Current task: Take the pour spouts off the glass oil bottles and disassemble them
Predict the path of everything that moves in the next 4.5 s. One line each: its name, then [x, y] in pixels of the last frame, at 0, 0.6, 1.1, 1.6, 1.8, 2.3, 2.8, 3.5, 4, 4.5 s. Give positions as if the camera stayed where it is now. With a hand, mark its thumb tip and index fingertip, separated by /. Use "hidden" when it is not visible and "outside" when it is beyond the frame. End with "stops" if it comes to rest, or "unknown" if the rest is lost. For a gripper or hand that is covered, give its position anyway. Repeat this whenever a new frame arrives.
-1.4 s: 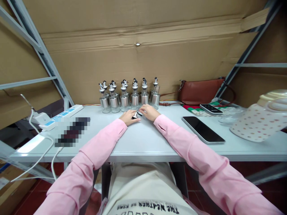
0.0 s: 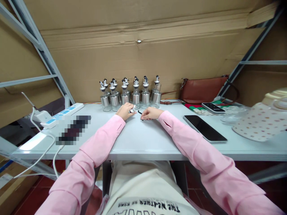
silver pour spout: [133, 110] [133, 107] [143, 97] [141, 98] [142, 98] [139, 101] [138, 105] [141, 106] stops
black rubber spout stopper: hidden [137, 107] [146, 99] [144, 101] [145, 101] [143, 102] [141, 106] stops
left hand: [137, 113]/[136, 109] [140, 110]/[139, 99] [137, 119]/[137, 120] [138, 120]/[137, 119] [137, 122]/[135, 120] [135, 121]/[135, 120] [135, 120]/[135, 119] [141, 119]/[141, 117] stops
right hand: [141, 119]/[142, 120] [136, 103]/[137, 110] [146, 95]/[144, 102] [145, 97]/[144, 103] [145, 97]/[144, 103] [143, 100]/[143, 104] [142, 105]/[140, 108] [143, 105]/[142, 109] stops

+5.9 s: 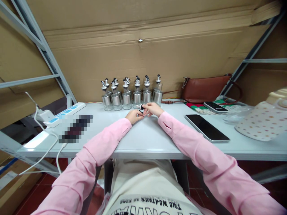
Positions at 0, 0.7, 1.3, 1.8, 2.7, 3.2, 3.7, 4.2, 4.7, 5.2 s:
silver pour spout: [141, 107] [143, 106] [132, 100] [128, 99] [122, 112] [126, 110] stops
black rubber spout stopper: [143, 107] [147, 106] [134, 101] [130, 100] [128, 121] [128, 121] [124, 120] stops
glass oil bottle with steel sleeve: [147, 97] [147, 97] [147, 97] [147, 97] [147, 97] [147, 97] [147, 96] [149, 89] [152, 98] [152, 101]
silver pour spout: [148, 83] [148, 83] [148, 83] [148, 83] [148, 83] [148, 83] [147, 82] [154, 66] [161, 67] [170, 62]
black rubber spout stopper: hidden hidden hidden hidden hidden hidden hidden [153, 71] [160, 71] [166, 68]
left hand: [143, 118]/[144, 117] [142, 110]/[139, 100] [131, 96]/[130, 100] [125, 93]/[125, 101] [124, 113]/[125, 111] [125, 111]/[124, 111] [134, 105]/[133, 102] [157, 98]/[146, 89] [146, 106]/[159, 104] [152, 116]/[158, 108]
right hand: [141, 106]/[144, 109] [145, 102]/[147, 106] [135, 96]/[134, 104] [132, 101]/[133, 105] [131, 122]/[124, 117] [130, 119]/[125, 115] [145, 83]/[145, 82] [141, 56]/[150, 64] [154, 37]/[163, 58] [168, 35]/[174, 54]

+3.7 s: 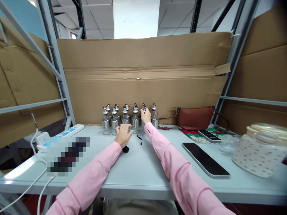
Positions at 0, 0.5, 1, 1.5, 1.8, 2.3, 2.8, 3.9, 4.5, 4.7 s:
glass oil bottle with steel sleeve: [145, 122] [146, 118] [149, 128] [149, 131] [141, 123] [138, 123] [139, 121] [154, 124] stops
silver pour spout: [145, 110] [150, 101] [155, 103] [162, 100] [166, 96] [163, 98] [145, 107] [150, 110] [123, 145] [126, 146]
black spout lever: hidden [151, 93] hidden hidden hidden hidden hidden hidden [122, 148] [124, 148]
black rubber spout stopper: hidden [149, 105] [155, 106] [160, 104] hidden hidden hidden hidden hidden hidden
left hand: [132, 131]/[132, 128] [154, 127]/[144, 117] [144, 135]/[156, 134] [150, 145]/[155, 138] [148, 130]/[148, 127] [146, 128]/[138, 123] [146, 126]/[139, 120] [124, 120]/[121, 115] [124, 119]/[123, 115] [129, 122]/[128, 117]
right hand: [143, 110]/[143, 109] [140, 94]/[147, 100] [149, 84]/[156, 97] [158, 84]/[164, 95] [161, 84]/[166, 95] [159, 89]/[155, 100] [137, 112]/[140, 111] [145, 112]/[145, 110] [122, 151]/[122, 146] [123, 153]/[125, 150]

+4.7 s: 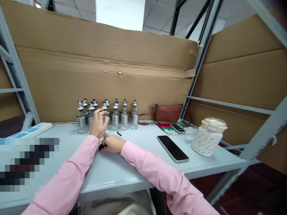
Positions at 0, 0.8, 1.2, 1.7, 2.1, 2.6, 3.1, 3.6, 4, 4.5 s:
silver pour spout: [104, 144] [115, 123] [114, 125] [117, 129] [113, 129] stops
black spout lever: [102, 146] [117, 122] [114, 122] [116, 123] [122, 125] [124, 131] [123, 133] stops
left hand: [107, 118]/[107, 113] [112, 126]/[116, 121] [114, 130]/[115, 129] [119, 133]/[116, 133] [117, 131]/[113, 131] stops
right hand: [101, 151]/[103, 148] [114, 125]/[114, 122] [113, 126]/[113, 121] [117, 122]/[115, 122] [123, 123]/[124, 125] [127, 133]/[124, 135] [125, 132]/[121, 133] [127, 132]/[119, 131] [125, 133]/[118, 134] [123, 134]/[116, 135]

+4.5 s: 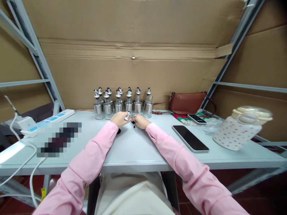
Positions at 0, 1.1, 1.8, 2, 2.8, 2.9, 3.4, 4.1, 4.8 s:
silver pour spout: [127, 117] [127, 118] [128, 116] [128, 117] [125, 117] [126, 117] [127, 118] [124, 116] [121, 116]
small black spout cap: hidden hidden hidden hidden [135, 110] [134, 114] [138, 126] [136, 127] [139, 128]
left hand: [130, 119]/[128, 119] [128, 120]/[128, 121] [122, 118]/[128, 116] [123, 118]/[129, 117] [129, 120]/[127, 118] [130, 122]/[128, 119] [129, 121]/[128, 119] [127, 118]/[126, 117] [125, 121]/[122, 120]
right hand: [136, 121]/[130, 122] [131, 115]/[127, 114] [130, 115]/[130, 116] [130, 114]/[130, 118] [134, 111]/[135, 116] [135, 115]/[135, 117] [139, 128]/[138, 127] [134, 125]/[137, 127] [136, 129]/[137, 127]

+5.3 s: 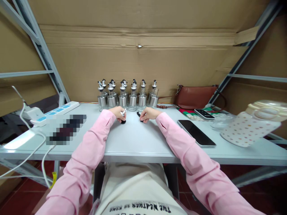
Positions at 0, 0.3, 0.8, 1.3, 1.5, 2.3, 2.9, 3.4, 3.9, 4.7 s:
silver pour spout: [123, 113] [125, 111] [126, 106] [129, 104] [130, 104] [137, 102] [132, 100] [130, 101] [127, 103] [126, 110]
black rubber spout stopper: hidden hidden hidden [133, 105] [134, 106] [140, 103] [135, 101] [133, 102] [131, 103] [132, 121]
left hand: [126, 122]/[125, 119] [127, 119]/[126, 117] [134, 109]/[126, 113] [136, 105]/[132, 94] [137, 107]/[132, 93] [136, 103]/[133, 105] [130, 98]/[126, 106] [130, 98]/[125, 105] [129, 98]/[123, 106] [126, 110]/[126, 109]
right hand: [139, 122]/[140, 121] [139, 123]/[141, 121] [137, 112]/[138, 114] [134, 108]/[132, 111] [135, 106]/[134, 110] [137, 97]/[140, 107] [134, 97]/[134, 106] [134, 102]/[134, 107] [132, 106]/[134, 107] [136, 120]/[129, 120]

